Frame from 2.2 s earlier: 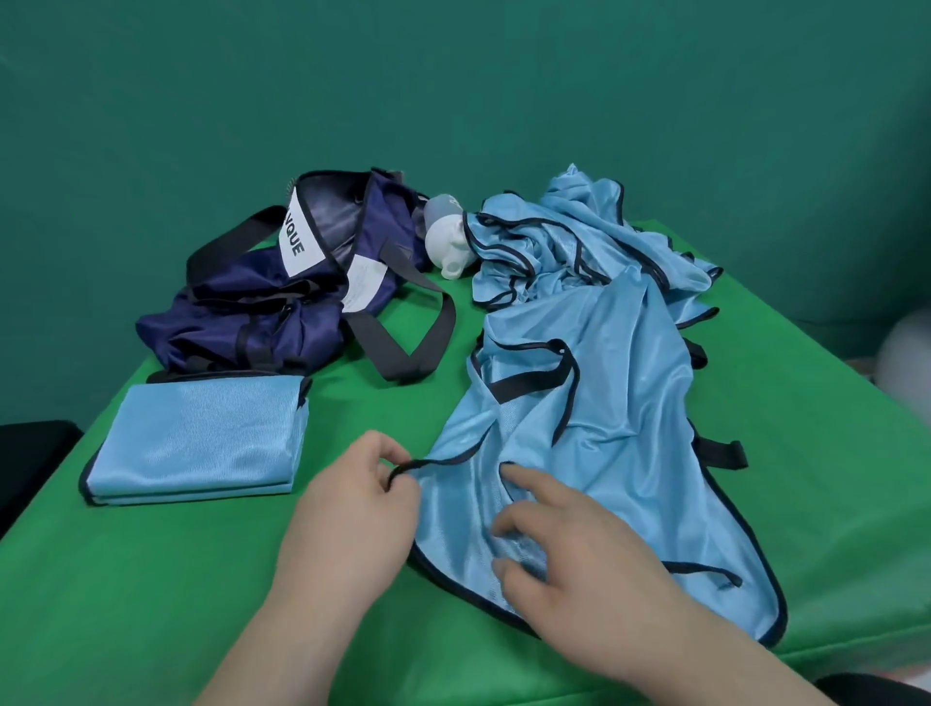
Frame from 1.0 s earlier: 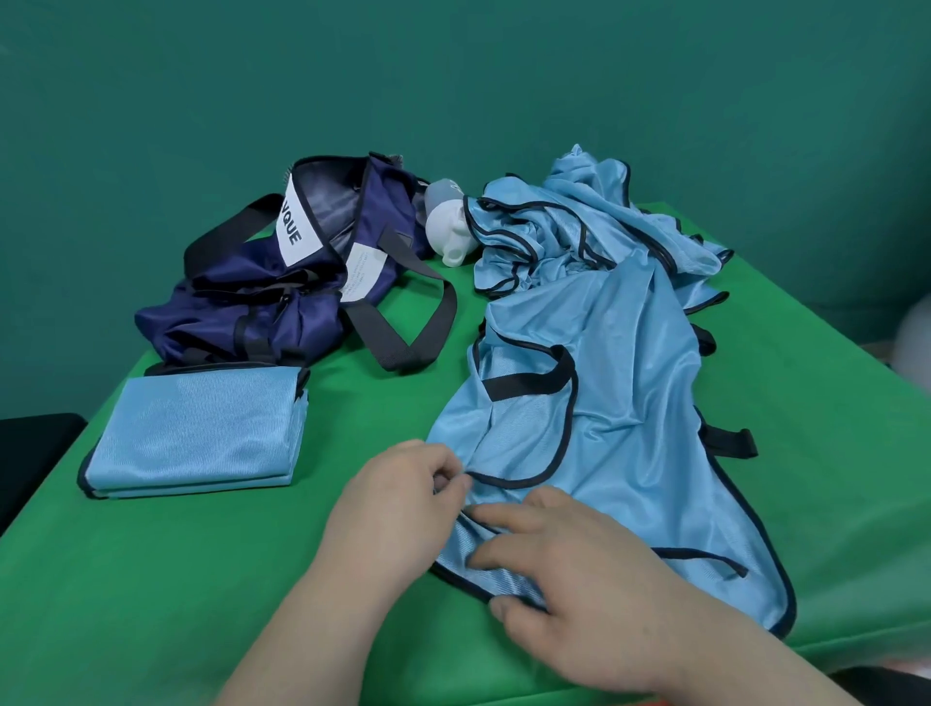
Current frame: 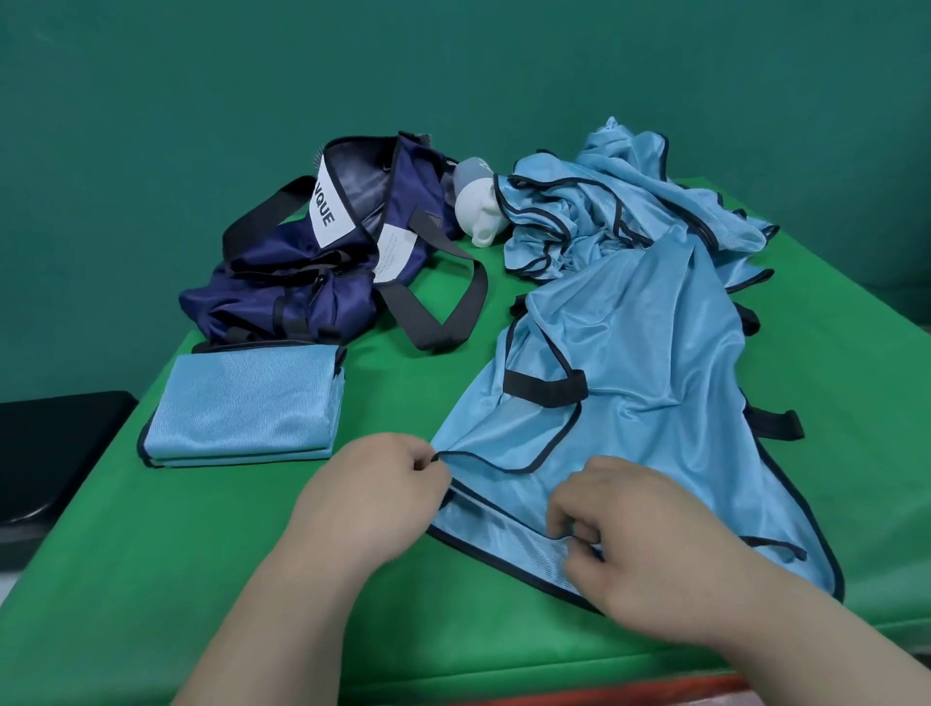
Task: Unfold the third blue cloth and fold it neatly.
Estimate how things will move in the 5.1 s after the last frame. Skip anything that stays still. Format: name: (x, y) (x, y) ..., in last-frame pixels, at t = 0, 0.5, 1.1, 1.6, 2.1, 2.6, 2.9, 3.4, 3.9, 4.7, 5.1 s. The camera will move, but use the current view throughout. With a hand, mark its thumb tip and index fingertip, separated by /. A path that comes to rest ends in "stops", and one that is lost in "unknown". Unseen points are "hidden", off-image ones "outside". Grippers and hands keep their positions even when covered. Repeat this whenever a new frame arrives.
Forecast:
light blue sports bib with black trim: (640, 400) (637, 404) (641, 402) (632, 407) (606, 432) (599, 450) (599, 451) (593, 440) (616, 432) (630, 406) (735, 399)
left hand: (430, 463)/(414, 486) (430, 478)/(423, 486) (506, 506)/(491, 472) (434, 415)/(435, 394) (363, 456)/(426, 451) (358, 493)/(417, 449) (355, 490)/(413, 442) (331, 468)/(386, 423) (497, 522)/(494, 487) (497, 495)/(527, 481) (466, 490)/(525, 477)
right hand: (578, 546)/(561, 542) (527, 548)/(533, 539) (531, 542)/(525, 532) (506, 586)/(528, 522) (556, 634)/(580, 607) (641, 659)/(637, 613) (721, 664)/(714, 634) (728, 672)/(759, 646) (775, 598)/(798, 613) (835, 542)/(840, 550) outside

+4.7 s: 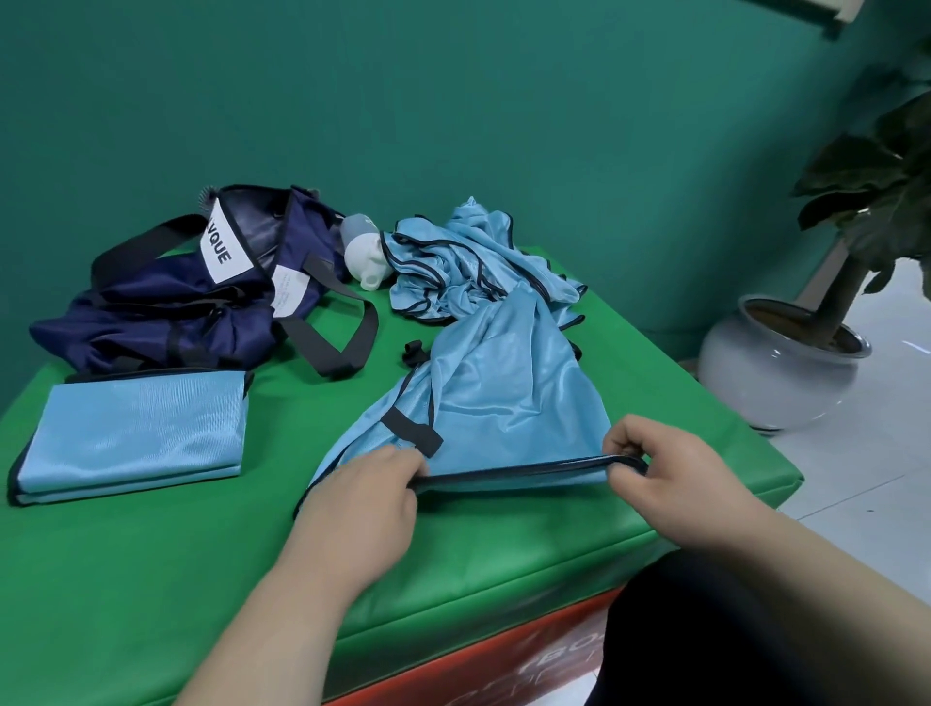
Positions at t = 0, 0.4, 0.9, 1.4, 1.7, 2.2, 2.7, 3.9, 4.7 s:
light blue sports bib with black trim: (495, 400) (550, 380) (709, 347) hidden hidden hidden hidden outside (599, 109)
left hand: (402, 479)/(424, 467) (385, 463)/(428, 448) outside/(338, 9) unknown
right hand: (613, 472)/(613, 472) (711, 416)/(692, 405) outside unknown

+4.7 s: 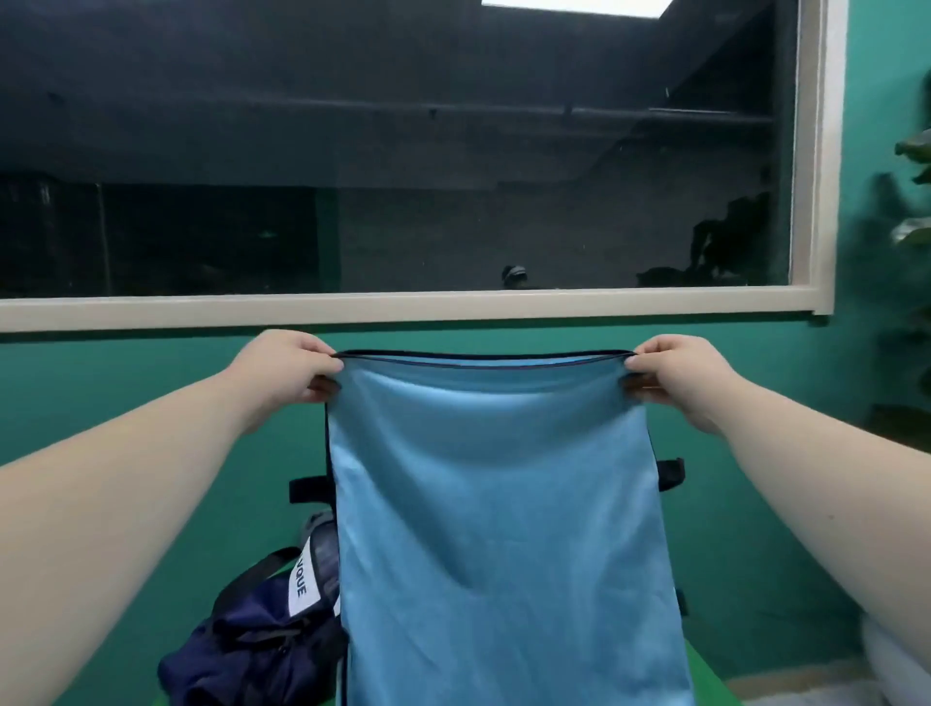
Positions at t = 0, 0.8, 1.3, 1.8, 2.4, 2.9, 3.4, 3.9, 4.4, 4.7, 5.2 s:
light blue sports bib with black trim: (502, 546) outside outside outside outside outside outside outside outside outside outside
left hand: (336, 372)/(338, 370) outside outside outside (396, 686)/(382, 659) outside outside outside outside outside outside
right hand: (628, 368)/(636, 364) outside outside outside (612, 684)/(620, 658) outside outside outside outside outside outside

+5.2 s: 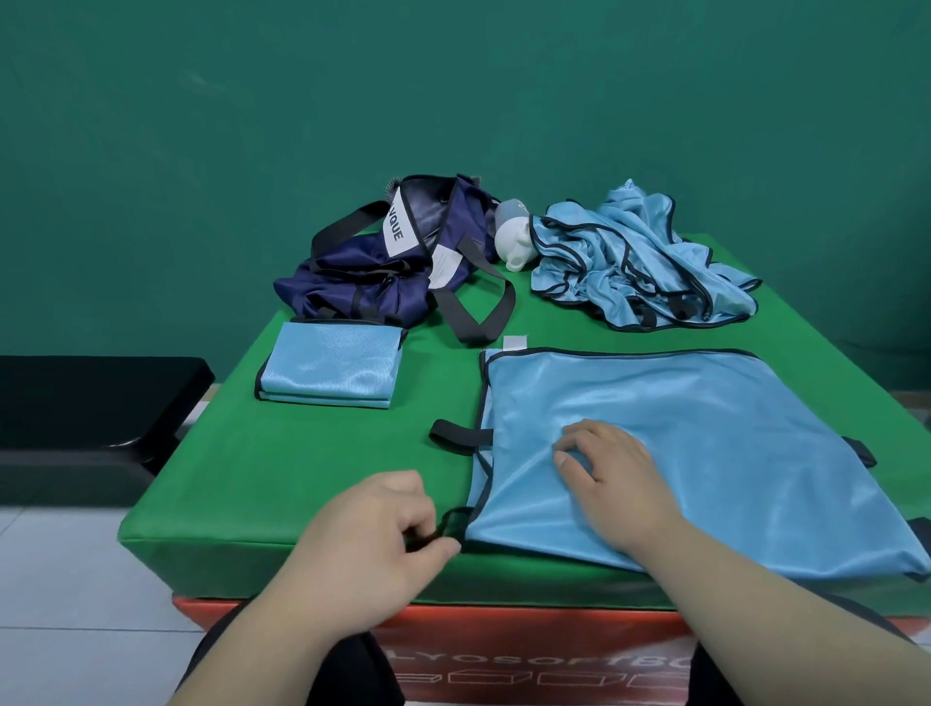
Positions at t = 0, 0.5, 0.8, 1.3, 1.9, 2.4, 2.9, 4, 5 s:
light blue sports bib with black trim: (676, 459) (677, 458) (678, 459) (679, 459) (678, 458) (677, 460) (677, 459) (671, 460) (659, 471)
left hand: (459, 547)/(416, 541) (485, 501)/(457, 509) (490, 524)/(485, 491) (534, 509)/(500, 461) (533, 544)/(488, 508) (528, 553)/(484, 516) (528, 555)/(478, 538) (489, 502)/(504, 469) (493, 619)/(502, 538)
right hand: (561, 455)/(556, 458) (557, 471)/(555, 448) (556, 471)/(554, 449) (556, 471)/(554, 448) (557, 470)/(555, 446) (558, 471)/(554, 447) (558, 470)/(554, 447) (558, 469)/(539, 444) (871, 595)/(842, 547)

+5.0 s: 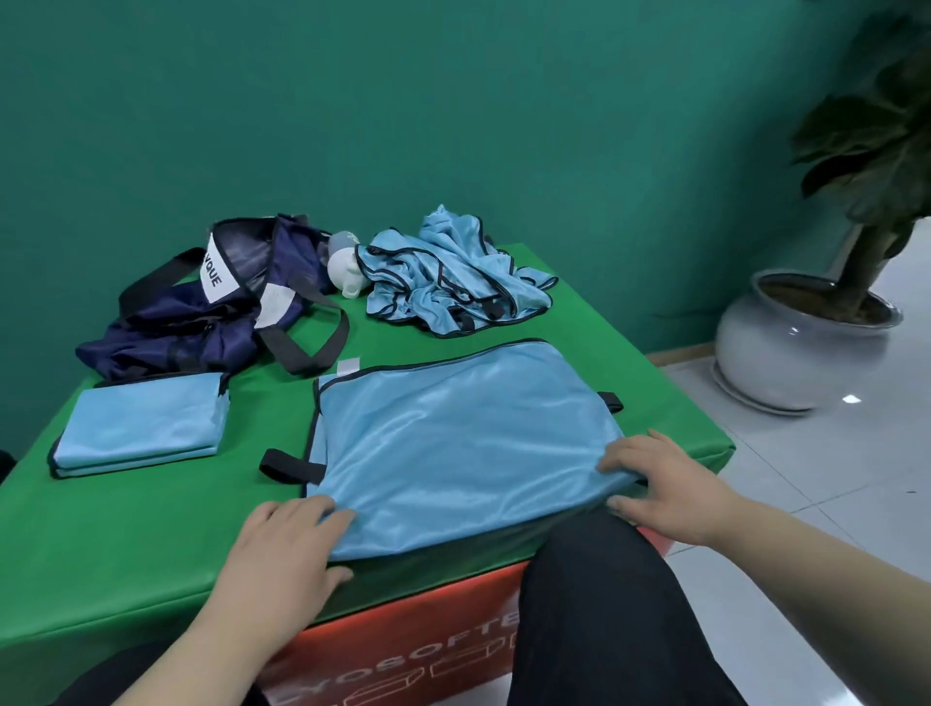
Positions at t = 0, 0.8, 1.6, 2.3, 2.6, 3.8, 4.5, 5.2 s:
light blue sports bib with black trim: (463, 451) (450, 435) (452, 430) (449, 424) (444, 400) (445, 456) (450, 424) (445, 421)
left hand: (336, 622)/(339, 546) (274, 520)/(281, 524) (277, 506)/(296, 505) (95, 337)/(111, 345) (96, 277)/(71, 271) (269, 559)/(267, 549) (307, 383)/(301, 348) (363, 452)/(354, 407)
right hand: (609, 505)/(597, 476) (630, 471)/(639, 458) (641, 460)/(630, 459) (741, 255)/(728, 255) (732, 184)/(721, 188) (656, 465)/(638, 459) (553, 357)/(557, 335) (482, 407)/(488, 371)

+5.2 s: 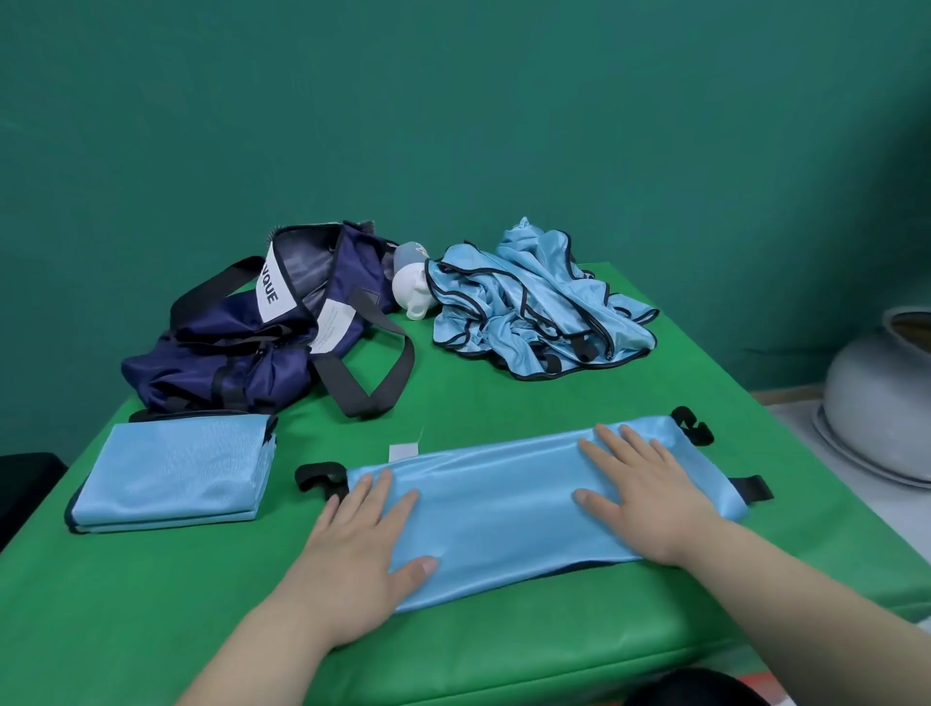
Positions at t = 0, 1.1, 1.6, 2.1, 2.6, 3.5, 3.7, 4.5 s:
light blue sports bib with black trim: (531, 507) (501, 521) (483, 517) (470, 496) (468, 508) (474, 565) (462, 528) (475, 460)
left hand: (431, 560)/(416, 474) (372, 539)/(395, 499) (315, 545)/(379, 520) (366, 566)/(388, 475) (388, 455)/(392, 424) (186, 23)/outside (303, 246)/(321, 231) (401, 354)/(397, 344)
right hand: (577, 489)/(581, 434) (398, 643)/(407, 613) (393, 563)/(404, 564) (478, 421)/(476, 425) (525, 389)/(503, 382) outside (580, 195)/(556, 200) (482, 342)/(478, 344)

